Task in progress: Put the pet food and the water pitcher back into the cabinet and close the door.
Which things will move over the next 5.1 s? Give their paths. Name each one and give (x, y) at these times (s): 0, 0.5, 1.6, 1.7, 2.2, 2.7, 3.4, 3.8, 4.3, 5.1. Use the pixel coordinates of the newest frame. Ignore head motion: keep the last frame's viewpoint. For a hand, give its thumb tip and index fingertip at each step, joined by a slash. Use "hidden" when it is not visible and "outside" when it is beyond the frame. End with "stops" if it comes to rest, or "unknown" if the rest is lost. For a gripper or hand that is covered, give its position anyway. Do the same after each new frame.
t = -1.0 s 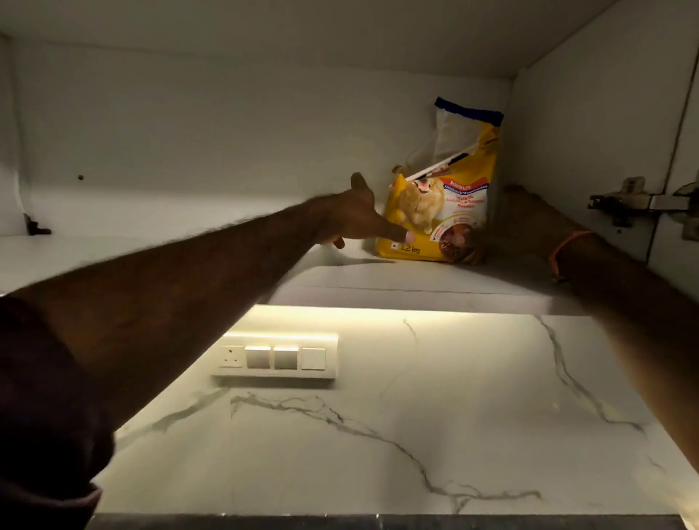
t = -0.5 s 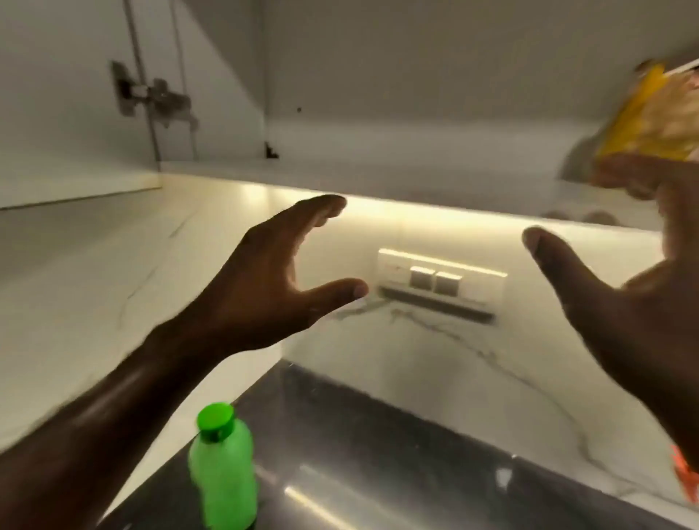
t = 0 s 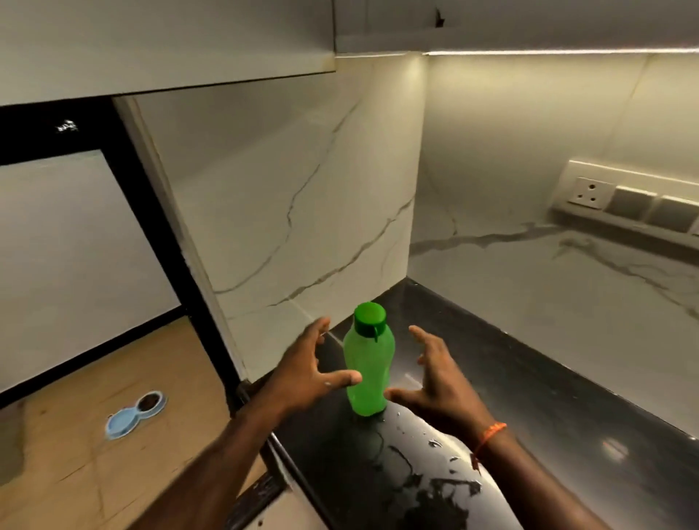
green water bottle: (369, 361) (377, 343) outside outside outside outside stops
left hand: (361, 381)/(329, 318) (387, 361)/(369, 302) outside outside outside outside unknown
right hand: (383, 395)/(410, 324) (369, 364)/(392, 307) outside outside outside outside unknown

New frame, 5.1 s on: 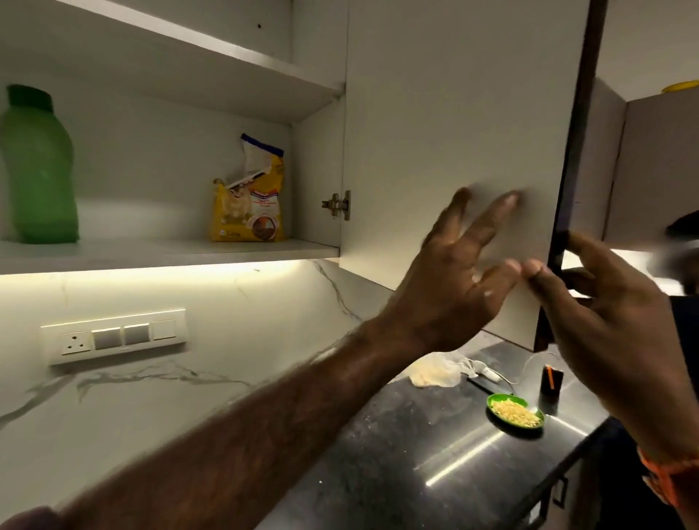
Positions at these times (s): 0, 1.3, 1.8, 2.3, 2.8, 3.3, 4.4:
cabinet door with task sheet: (464, 131) (210, 133) (188, 150) stops
left hand: (518, 259)/(507, 189) (118, 216)/(92, 154) (109, 225)/(77, 156) unknown
right hand: (530, 260)/(545, 222) (125, 282)/(127, 231) (102, 292)/(108, 241) outside unknown

